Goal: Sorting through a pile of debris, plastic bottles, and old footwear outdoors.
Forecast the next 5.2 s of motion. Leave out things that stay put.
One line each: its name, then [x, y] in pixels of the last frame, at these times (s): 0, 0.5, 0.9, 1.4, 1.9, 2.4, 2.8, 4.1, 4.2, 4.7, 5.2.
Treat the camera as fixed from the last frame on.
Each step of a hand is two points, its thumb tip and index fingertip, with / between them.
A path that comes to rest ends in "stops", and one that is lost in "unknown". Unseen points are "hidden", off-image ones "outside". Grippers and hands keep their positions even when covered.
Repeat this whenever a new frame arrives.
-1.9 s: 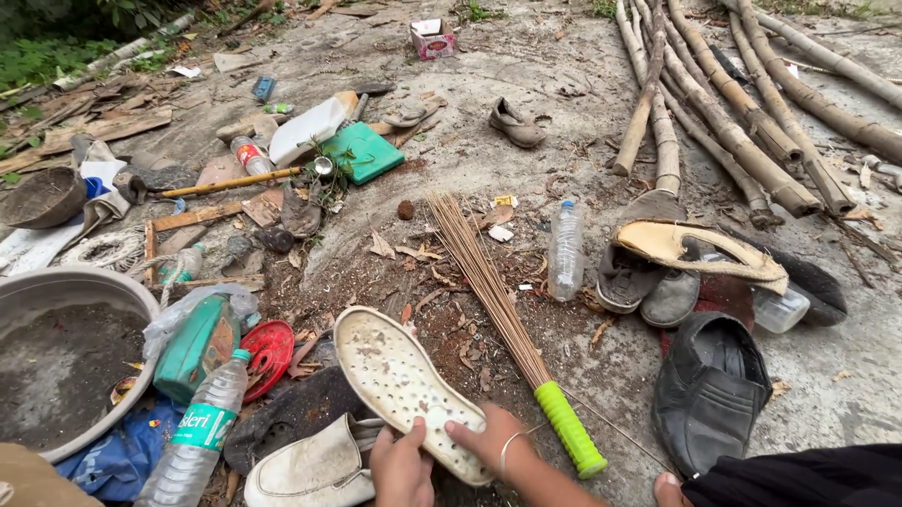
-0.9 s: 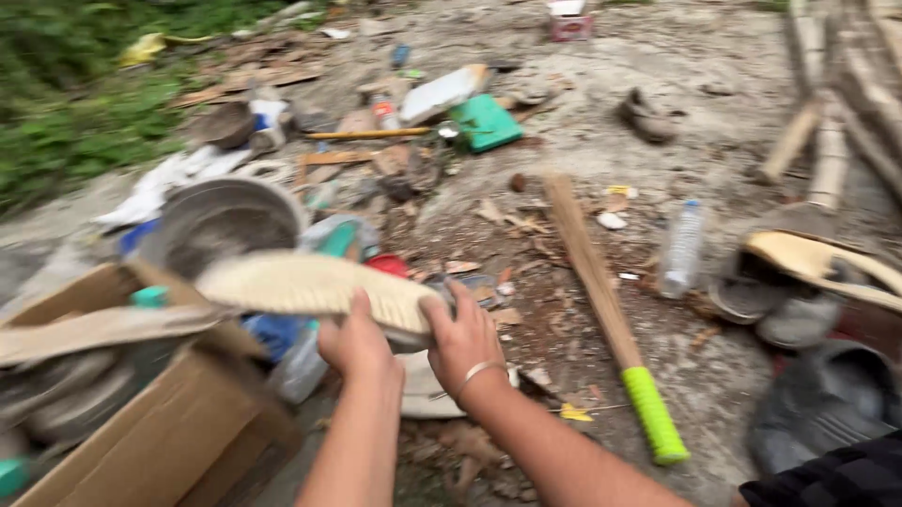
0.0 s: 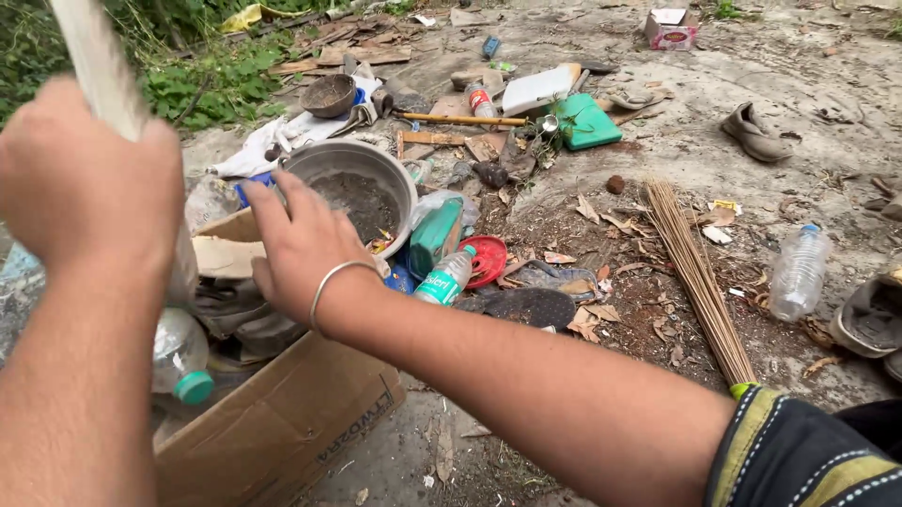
cream shoe sole: [113, 85] [213, 291] [203, 296] [206, 291] hidden hidden hidden hidden hidden hidden hidden
white loafer: [529, 354] [529, 354] [529, 354] [529, 354] [535, 353] [599, 280] [593, 330] [831, 258] outside outside outside
left hand: [157, 155]/[103, 136] [231, 291]/[232, 272] [207, 274]/[202, 267] [514, 303]/[505, 289] [582, 395]/[580, 371] [570, 243]/[585, 248] [523, 301]/[550, 283] [694, 297]/[685, 304] [715, 288]/[706, 295] [602, 356]/[599, 360] [513, 336]/[499, 339]
right hand: [261, 265]/[251, 184] [295, 363]/[284, 325] [435, 330]/[432, 319] [576, 342]/[578, 329] [636, 387]/[626, 358] [655, 330]/[662, 327] [672, 338]/[689, 338] outside outside [722, 348]/[727, 354] [655, 364]/[661, 369]

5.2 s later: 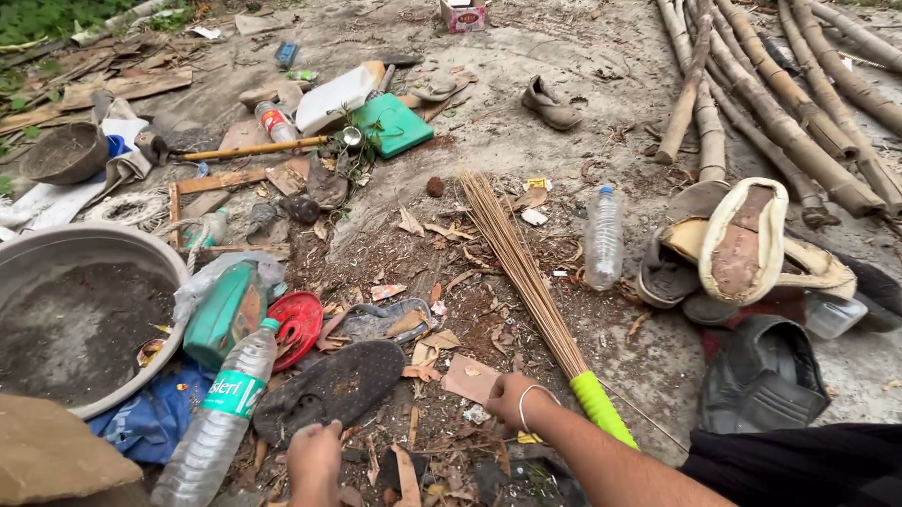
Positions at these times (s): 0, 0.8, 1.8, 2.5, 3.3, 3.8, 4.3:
black flat shoe: [331, 390] [379, 366] [636, 192] [629, 217] stops
clear Bisleri bottle with green label and cap: [225, 408] [225, 408] [225, 408] [225, 408] [235, 424] [286, 446] [323, 363]
left hand: [337, 423]/[324, 429] [389, 391]/[383, 391] [553, 277]/[543, 269] [418, 276]/[420, 272] [220, 444]/[185, 467] [311, 442]/[278, 465] [367, 377]/[351, 361]
right hand: [486, 408]/[495, 409] [432, 406]/[443, 408] [562, 265]/[558, 271] [458, 289]/[450, 288] [446, 405]/[452, 406] [424, 424]/[433, 426] [399, 381]/[414, 367]

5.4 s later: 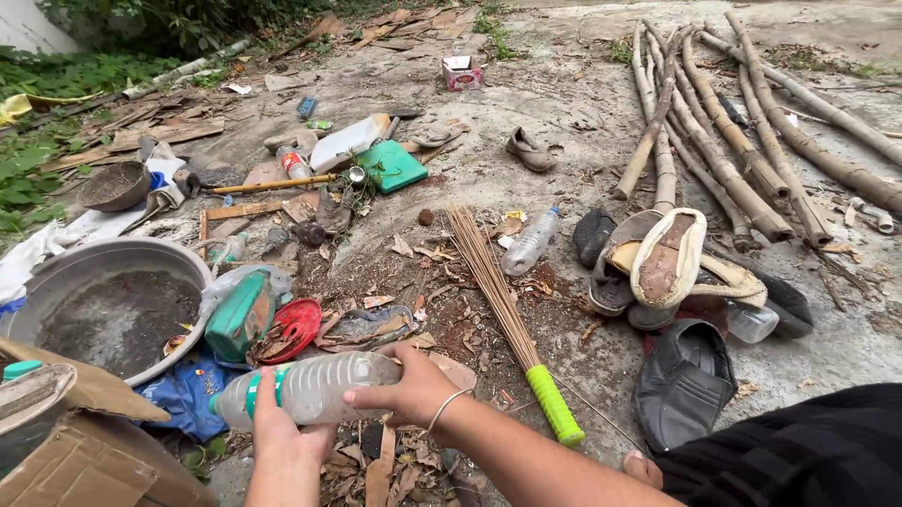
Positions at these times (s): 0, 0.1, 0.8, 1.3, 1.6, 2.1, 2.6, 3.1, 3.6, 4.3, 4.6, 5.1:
clear Bisleri bottle with green label and cap: [303, 390] [312, 379] [341, 406] [356, 400] [358, 402] [388, 392] [403, 411] [400, 405] [392, 411] [366, 418] [385, 403] [394, 391]
left hand: [263, 366]/[303, 357] [263, 365]/[303, 357] [331, 389]/[346, 386] [343, 375]/[364, 375] [345, 376]/[363, 377] [413, 410]/[367, 379] [412, 444]/[389, 405] [405, 442]/[389, 402] [400, 457]/[386, 408] [417, 409]/[399, 364] [407, 412]/[398, 372] [420, 396]/[397, 361]
right hand: [351, 396]/[376, 364] [352, 410]/[372, 357] [402, 421]/[410, 412] [417, 409]/[422, 396] [430, 410]/[422, 398] [438, 333]/[441, 344] [441, 363]/[448, 349] [446, 353]/[463, 367] [450, 375]/[436, 354] [417, 387]/[412, 369] [425, 389]/[416, 373] [415, 379]/[405, 354]

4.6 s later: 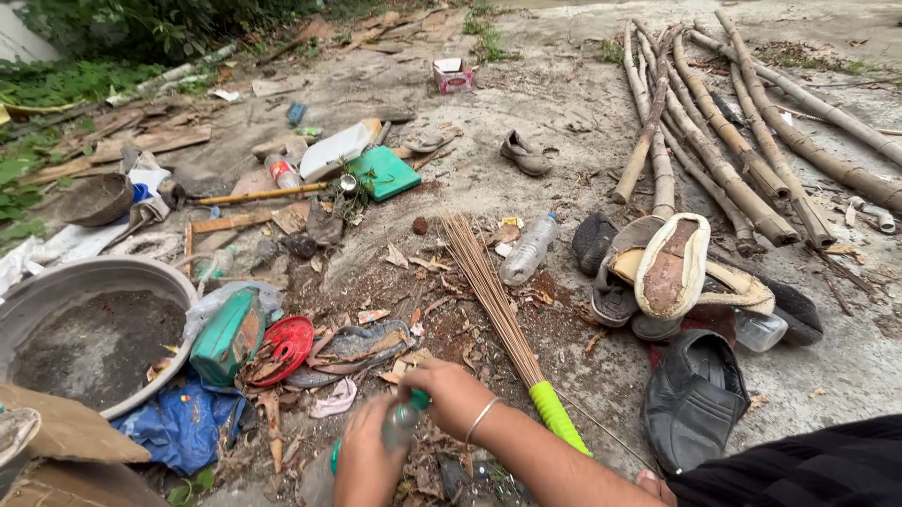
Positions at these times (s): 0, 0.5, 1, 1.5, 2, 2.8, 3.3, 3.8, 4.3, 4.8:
clear Bisleri bottle with green label and cap: [378, 437] [387, 425] [395, 421] [396, 421] [397, 413] [403, 402] [410, 394] [418, 396] [415, 414] [355, 380]
left hand: [403, 438]/[392, 395] [416, 422]/[391, 384] [421, 429]/[395, 385] [425, 438]/[401, 387] [414, 431]/[400, 379] [431, 409]/[406, 359] [439, 402]/[415, 353] [445, 413]/[428, 375] [466, 418]/[453, 378] [394, 369]/[387, 337]
right hand: [421, 414]/[411, 397] [411, 405]/[398, 377] [416, 409]/[404, 385] [410, 407]/[411, 384] [410, 401]/[407, 383] [424, 382]/[399, 371] [417, 376]/[445, 371] [415, 358]/[440, 361] [440, 380]/[467, 380] [383, 340]/[420, 353]

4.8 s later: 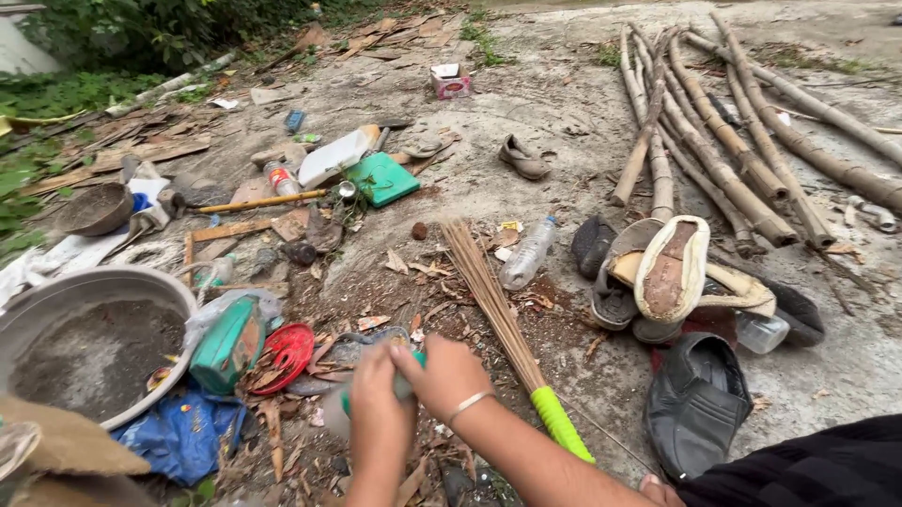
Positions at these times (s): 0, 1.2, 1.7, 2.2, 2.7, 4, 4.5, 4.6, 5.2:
clear Bisleri bottle with green label and cap: [364, 394] outside outside stops
blue-grey flip-flop with pink strap: [345, 352] [345, 352] [345, 352] [345, 352] [356, 350] [420, 376] [415, 377] [415, 382] [405, 385]
left hand: [402, 381]/[395, 349] outside [79, 356]/[96, 348] [291, 334]/[296, 328] [293, 362]/[291, 361] [298, 325]/[295, 327] [366, 355]/[337, 352] [368, 369]/[343, 367] [333, 359]/[338, 401]
right hand: [391, 353]/[428, 365] outside/[31, 474] [348, 352]/[356, 336] [458, 326]/[465, 319] [397, 352]/[403, 348] [428, 360]/[427, 366] [437, 348]/[439, 364] [435, 356]/[441, 372] [429, 418]/[431, 407]

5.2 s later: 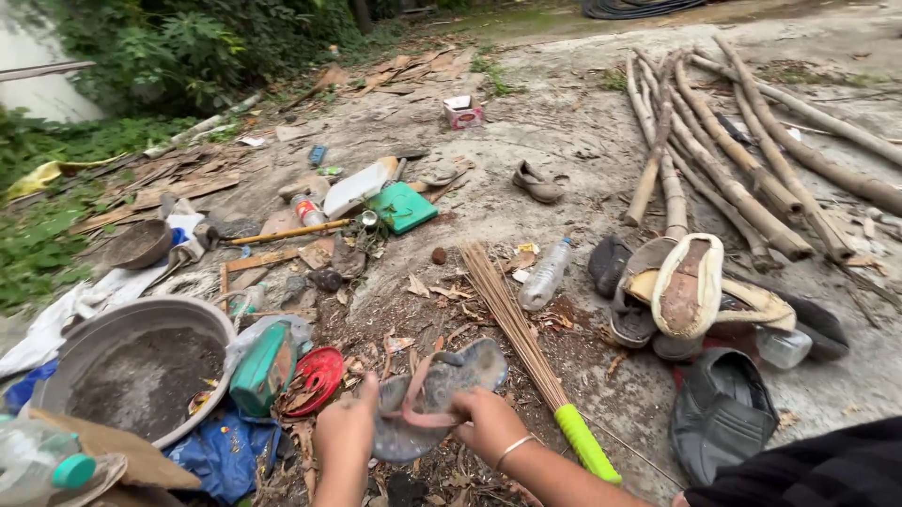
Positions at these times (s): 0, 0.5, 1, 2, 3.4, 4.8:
blue-grey flip-flop with pink strap: [430, 400] [421, 428] [428, 428] [385, 430] [436, 459] [429, 426]
left hand: [362, 374]/[367, 415] [386, 398]/[380, 415] [396, 389]/[389, 403] [321, 396]/[323, 410] [415, 378]/[413, 385] [383, 360]/[387, 362]
right hand: [454, 430]/[455, 420] [431, 425]/[437, 407] [408, 455]/[421, 440] [427, 421]/[435, 406] [418, 415]/[430, 431] [457, 398]/[467, 375]

